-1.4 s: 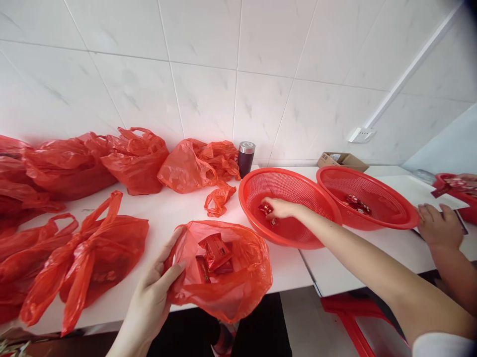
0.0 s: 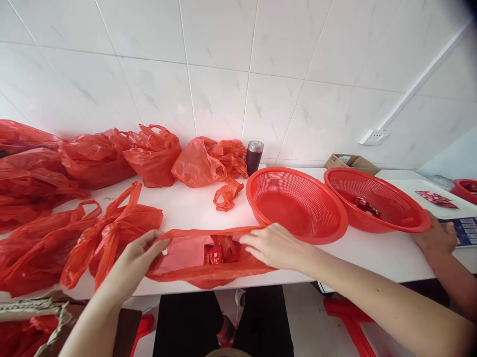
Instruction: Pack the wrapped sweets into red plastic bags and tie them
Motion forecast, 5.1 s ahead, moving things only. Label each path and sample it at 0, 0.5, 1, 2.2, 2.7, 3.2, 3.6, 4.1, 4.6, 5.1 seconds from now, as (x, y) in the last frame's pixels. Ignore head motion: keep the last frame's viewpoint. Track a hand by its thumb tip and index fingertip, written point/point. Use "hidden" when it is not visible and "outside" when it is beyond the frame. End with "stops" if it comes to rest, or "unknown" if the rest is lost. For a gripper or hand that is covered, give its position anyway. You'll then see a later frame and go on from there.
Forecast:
red plastic bag: (210, 258) (214, 261) (217, 253) (198, 261) (190, 247) (219, 266) (229, 280) (222, 267) (234, 255) (230, 266)
handful of red wrapped sweets: (222, 249) (213, 252) (214, 253) (193, 266) hidden hidden hidden hidden hidden hidden
left hand: (172, 239)/(167, 245) (181, 224)/(188, 215) (193, 223)/(193, 207) (145, 207)/(153, 189) (112, 212)/(109, 190) (115, 189)/(131, 190) (230, 253)/(238, 218) (227, 200)/(230, 224) (210, 229)/(227, 228) (197, 236)/(209, 234)
right hand: (252, 244)/(247, 244) (222, 260)/(218, 244) (222, 271)/(212, 245) (251, 258)/(265, 257) (287, 204)/(274, 209) (320, 201)/(312, 218) (251, 199)/(236, 219) (242, 223)/(242, 219) (236, 208)/(220, 205) (265, 222)/(279, 239)

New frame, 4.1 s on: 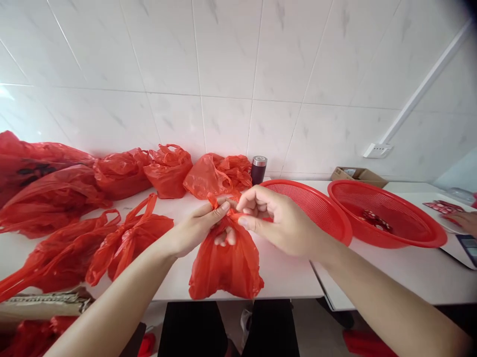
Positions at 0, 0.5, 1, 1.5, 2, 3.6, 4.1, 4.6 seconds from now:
red plastic bag: (226, 260) (237, 256) (234, 265) (225, 281) (220, 262) (222, 252) (215, 264) (223, 267)
left hand: (231, 205)/(233, 226) (217, 232)/(231, 232) (205, 239)/(216, 238) (201, 244)/(211, 241) (213, 243)/(216, 240) (209, 235)/(211, 237) (184, 242)/(181, 255) (217, 250)/(219, 249)
right hand: (242, 223)/(243, 219) (239, 214)/(225, 211) (264, 226)/(277, 242) (228, 258)/(236, 251) (240, 263)/(231, 254) (244, 241)/(242, 235) (253, 245)/(258, 259) (251, 234)/(248, 239)

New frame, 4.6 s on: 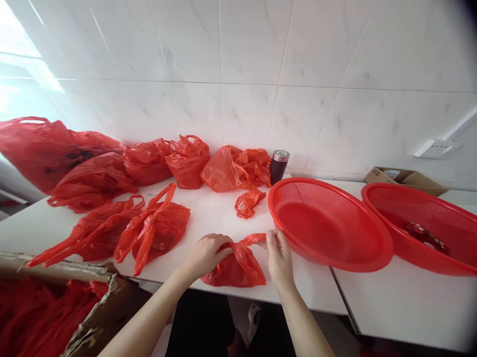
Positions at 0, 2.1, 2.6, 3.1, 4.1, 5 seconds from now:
red plastic bag: (236, 265) (173, 238) (167, 241) (156, 225) (164, 215) (164, 215)
red plastic bag: (249, 202) (249, 202) (249, 202) (249, 202) (229, 232) (259, 283)
right hand: (267, 235)/(264, 239) (242, 250)/(241, 253) (179, 242)/(189, 226) (170, 233)/(173, 217) (247, 253)/(237, 243) (333, 292)/(326, 267)

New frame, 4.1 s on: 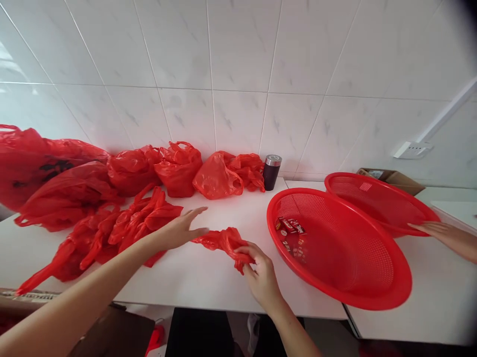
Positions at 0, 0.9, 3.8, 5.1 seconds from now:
red plastic bag: (226, 243) (262, 301) (257, 273) (260, 277)
handful of red wrapped sweets: (289, 227) (289, 227) (286, 204) (258, 266)
red and white wrapped sweets: (297, 251) (297, 251) (297, 251) (289, 229)
left hand: (203, 232)/(206, 212) (222, 248)/(225, 244) (222, 261)/(216, 244) (225, 268)/(227, 245)
right hand: (245, 264)/(234, 255) (336, 305)/(327, 276) (287, 204)/(287, 201) (295, 234)/(281, 221)

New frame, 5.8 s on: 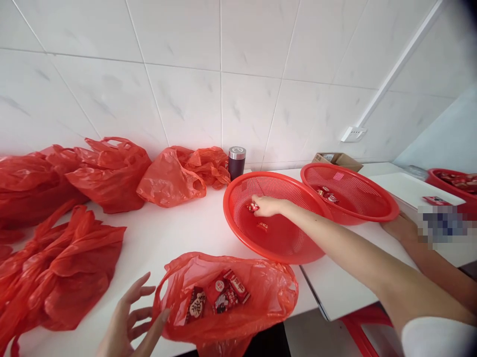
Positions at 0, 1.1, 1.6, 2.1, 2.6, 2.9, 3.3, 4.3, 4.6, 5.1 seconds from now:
red plastic bag: hidden (199, 309) (181, 256) (188, 222) (187, 281) (182, 271) (194, 262) (201, 284) (209, 276) (198, 276)
right hand: (255, 218)/(252, 207) (282, 307)/(280, 308) (284, 239)/(265, 226) (247, 180)/(234, 167) (170, 233)/(165, 213) (162, 304)/(168, 271) (182, 242)/(168, 239) (212, 286)/(220, 288) (227, 272)/(227, 273) (218, 287)/(224, 297)

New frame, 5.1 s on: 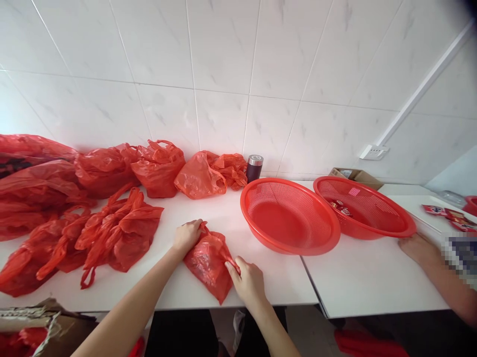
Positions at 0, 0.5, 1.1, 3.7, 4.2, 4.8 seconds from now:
red plastic bag: (211, 261) (217, 251) (228, 270) (149, 233) stops
red plastic bag: hidden hidden hidden (235, 167) (210, 234) (204, 253)
red plastic colander basket: (363, 207) (363, 207) (363, 207) hidden (323, 245) (323, 245)
left hand: (204, 225)/(203, 227) (192, 202)/(183, 217) (221, 267)/(235, 247) (233, 173)/(233, 172) (191, 239)/(199, 243) (183, 278)/(178, 276)
right hand: (231, 262)/(234, 272) (241, 265)/(251, 282) (235, 255)/(239, 277) unknown

